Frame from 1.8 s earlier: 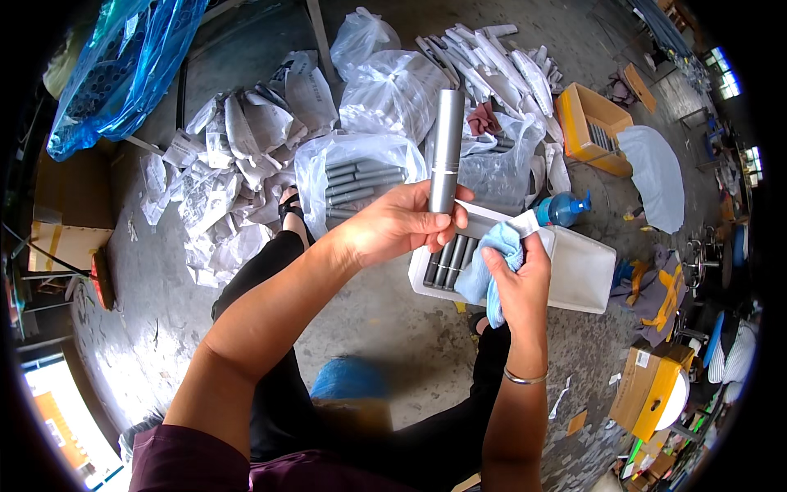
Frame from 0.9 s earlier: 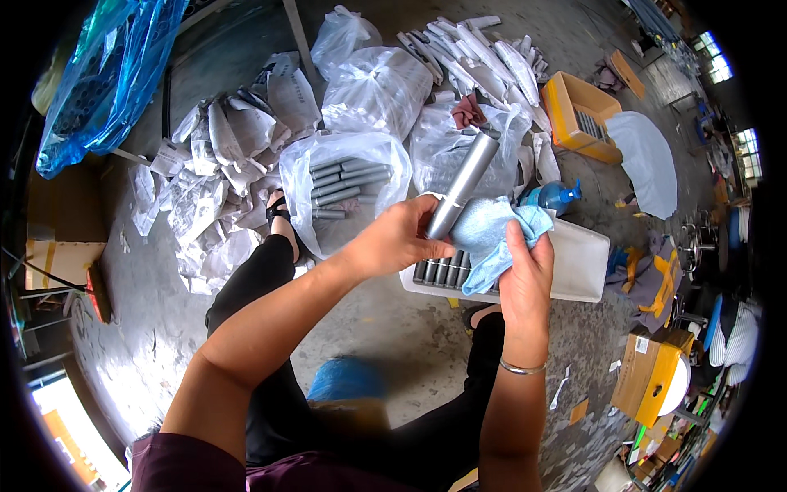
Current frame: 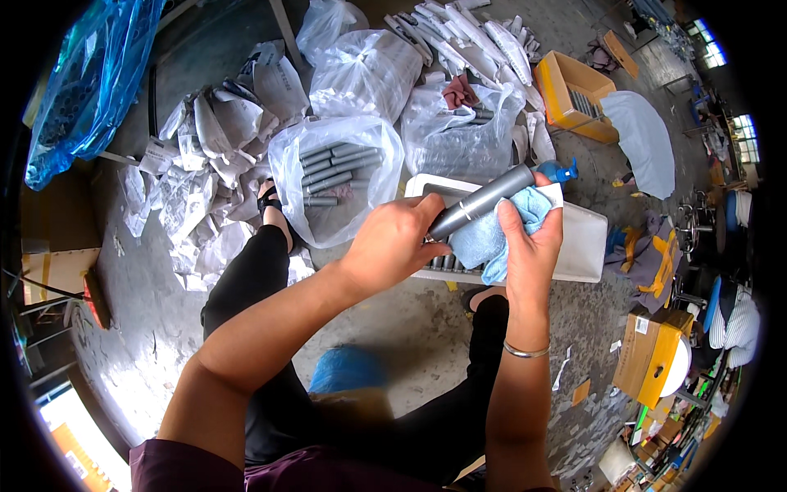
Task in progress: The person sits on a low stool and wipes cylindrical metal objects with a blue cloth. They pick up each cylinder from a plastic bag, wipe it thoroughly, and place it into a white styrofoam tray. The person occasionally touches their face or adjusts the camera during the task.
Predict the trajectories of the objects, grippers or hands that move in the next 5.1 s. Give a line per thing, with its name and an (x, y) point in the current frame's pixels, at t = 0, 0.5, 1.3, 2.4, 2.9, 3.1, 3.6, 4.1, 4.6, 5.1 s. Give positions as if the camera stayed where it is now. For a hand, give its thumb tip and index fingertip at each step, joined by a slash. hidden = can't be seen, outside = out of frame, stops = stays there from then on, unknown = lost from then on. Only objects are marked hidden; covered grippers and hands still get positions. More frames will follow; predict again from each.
silver metal cylinder: (481, 202) (487, 208) (528, 219) hidden (515, 250) stops
light blue cloth: (498, 232) (505, 247) (539, 245) (511, 249) (562, 266) (560, 210) (609, 182) (572, 170) (573, 161) (577, 165)
left hand: (437, 251)/(433, 219) (450, 251)/(463, 215) (435, 228)/(440, 190) (412, 197)/(412, 173) (409, 225)/(416, 197) (424, 226)/(430, 199) (449, 248)/(454, 222) (430, 263)/(433, 239) (316, 219)/(318, 212) (300, 214)/(300, 208)
right hand: (505, 200)/(526, 175) (527, 205)/(531, 185) (551, 215)/(558, 201) (505, 228)/(517, 213) (559, 245)/(563, 228) (566, 208)/(567, 194) (608, 187)/(615, 177) (581, 170)/(580, 158) (581, 164)/(583, 157) (585, 163)/(590, 156)

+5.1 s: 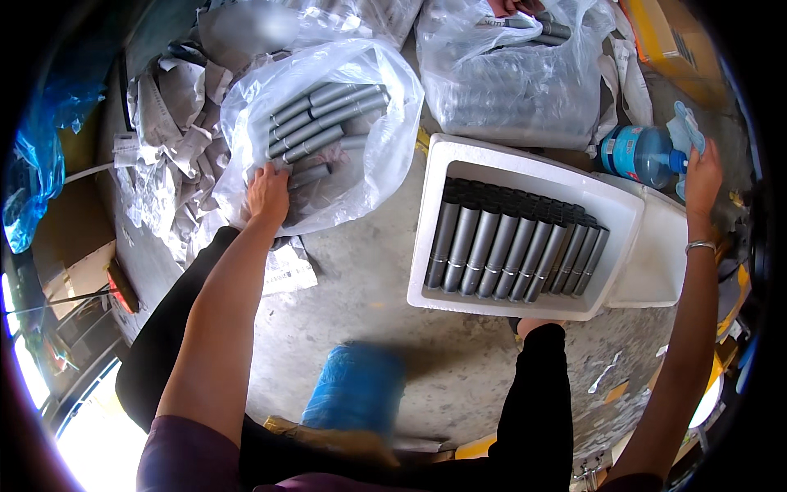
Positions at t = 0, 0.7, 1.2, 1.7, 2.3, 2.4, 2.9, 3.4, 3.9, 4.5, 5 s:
light blue cloth: (685, 138) (711, 149) hidden outside (647, 448) (674, 429) (657, 431) (648, 430) (644, 429) (632, 424) (628, 423)
silver metal cylinder: (307, 176) (310, 248) (426, 463) (400, 466) (550, 450) (622, 422) (594, 423) (578, 421) (572, 419) (557, 412) (547, 411)
left hand: (285, 187)/(285, 179) (320, 370)/(315, 313) outside/(385, 442) outside/(434, 429) outside unknown
right hand: (696, 141)/(702, 131) (715, 158)/(711, 156) unknown

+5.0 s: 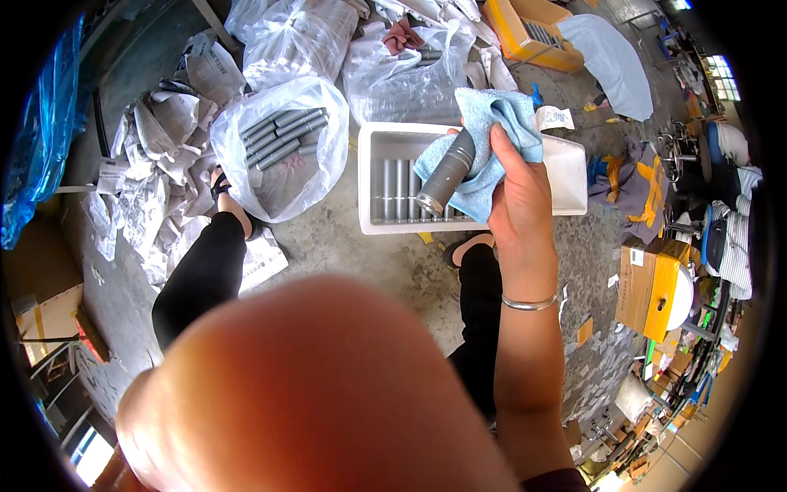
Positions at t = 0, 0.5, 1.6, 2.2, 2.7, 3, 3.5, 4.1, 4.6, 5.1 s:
light blue cloth: (486, 149) (479, 150) (456, 127) (437, 116) (432, 173) (423, 162) (459, 173) (484, 209) (481, 204) (448, 164)
silver metal cylinder: (448, 171) (441, 172) (425, 180) (383, 145) (412, 174) hidden hidden hidden hidden hidden
left hand: outside/(424, 453) outside/(455, 373) (432, 220)/(406, 200) (389, 201)/(378, 198) (392, 269)/(394, 255) (383, 236)/(383, 203) (388, 281)/(402, 268) (407, 326)/(416, 316) (402, 306)/(413, 287) (422, 251)/(419, 237)
right hand: (499, 125)/(484, 108) (491, 125)/(477, 109) (463, 139)/(466, 116) (468, 127)/(434, 128) (426, 133)/(399, 131) (412, 117)/(407, 132) (460, 127)/(426, 146) (481, 219)/(440, 203) (471, 180)/(436, 175) (436, 128)/(431, 136)

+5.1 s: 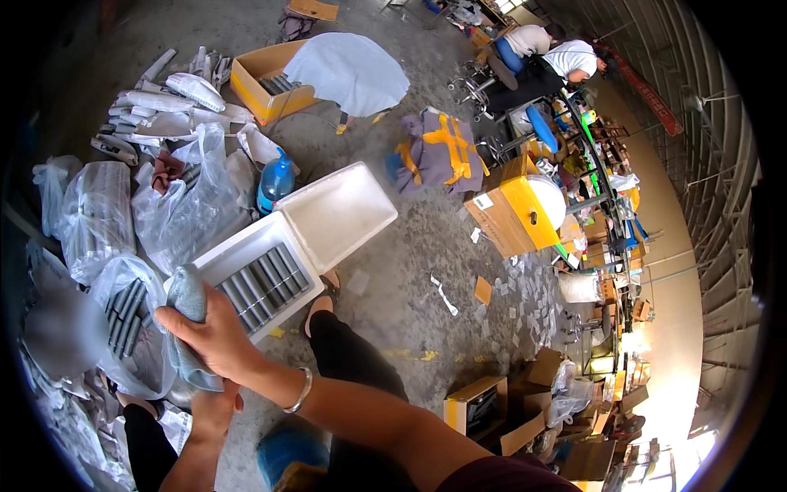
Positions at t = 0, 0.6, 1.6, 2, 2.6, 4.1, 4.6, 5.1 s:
light blue cloth: (188, 326) (188, 328) (193, 327) (190, 333) (169, 387) (162, 372) (182, 411) (193, 423)
silver metal cylinder: hidden hidden (195, 275) (177, 273) (141, 375) (135, 365) (137, 370) hidden
left hand: (240, 375)/(234, 363) (242, 384)/(238, 378) (212, 367)/(210, 356) (170, 357)/(163, 347) (101, 326)/(115, 331) (97, 314)/(106, 314) (103, 333)/(115, 323) (101, 352)/(116, 330)
right hand: (159, 314)/(170, 309) (152, 321)/(164, 312) (169, 321)/(175, 314) (169, 324)/(179, 319) (166, 404)/(166, 378) (166, 391)/(171, 366) (168, 425)/(176, 409) (178, 442)/(174, 427)

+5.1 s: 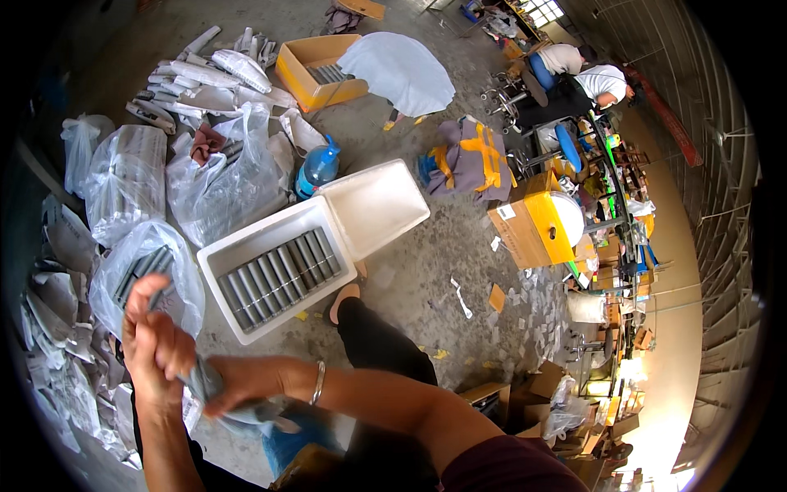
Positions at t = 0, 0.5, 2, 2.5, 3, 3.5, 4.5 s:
light blue cloth: (228, 396) (235, 407) (250, 355) (270, 280) (274, 265) (267, 268) (276, 275)
silver metal cylinder: hidden hidden (191, 279) (183, 273) (217, 255) (224, 259) (264, 293)
left hand: (144, 311)/(163, 290) (119, 341)/(160, 307) (184, 295)/(215, 270) (190, 303)/(200, 269) (230, 313)/(219, 276) (237, 316)/(223, 286) (259, 335)/(263, 316)
right hand: (208, 415)/(204, 400) (219, 430)/(215, 422) (245, 288)/(220, 344) (291, 246)/(257, 253) (281, 242)/(260, 231) (300, 228)/(255, 222) (317, 237)/(290, 221)

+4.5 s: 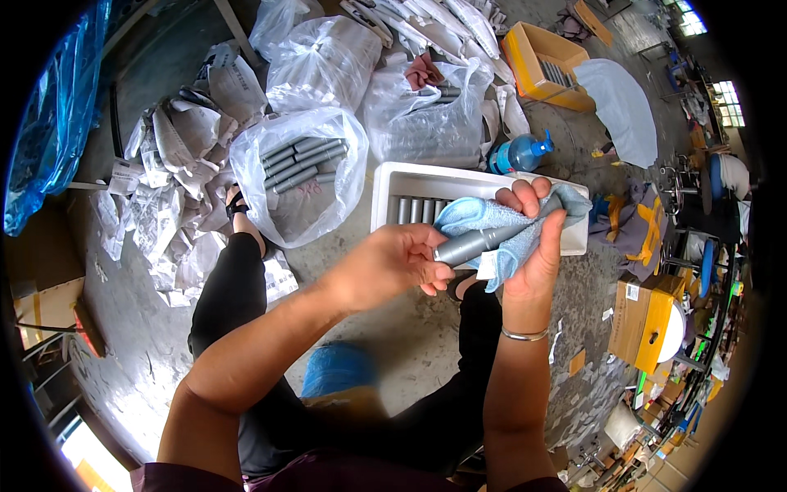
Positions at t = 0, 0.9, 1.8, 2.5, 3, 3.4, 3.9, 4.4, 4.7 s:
light blue cloth: (504, 231) (500, 239) (451, 249) (419, 266) (447, 266) (438, 270) (433, 268) (434, 270) (460, 246)
silver metal cylinder: (482, 240) (482, 249) (500, 203) (437, 196) (400, 188) (387, 196) (385, 179) (398, 169) (408, 174)
left hand: (448, 274)/(455, 258) (456, 273)/(454, 284) (429, 257)/(425, 244) (396, 212)/(400, 193) (405, 194)/(413, 165) (411, 237)/(426, 197) (409, 224)/(412, 182) (419, 236)/(424, 191) (423, 241)/(425, 199)
right hand: (568, 223)/(543, 192) (566, 218)/(544, 203) (451, 228)/(468, 203) (411, 245)/(411, 226) (433, 243)/(426, 230) (433, 238)/(417, 210) (430, 231)/(418, 212) (436, 227)/(420, 223) (458, 218)/(449, 215)

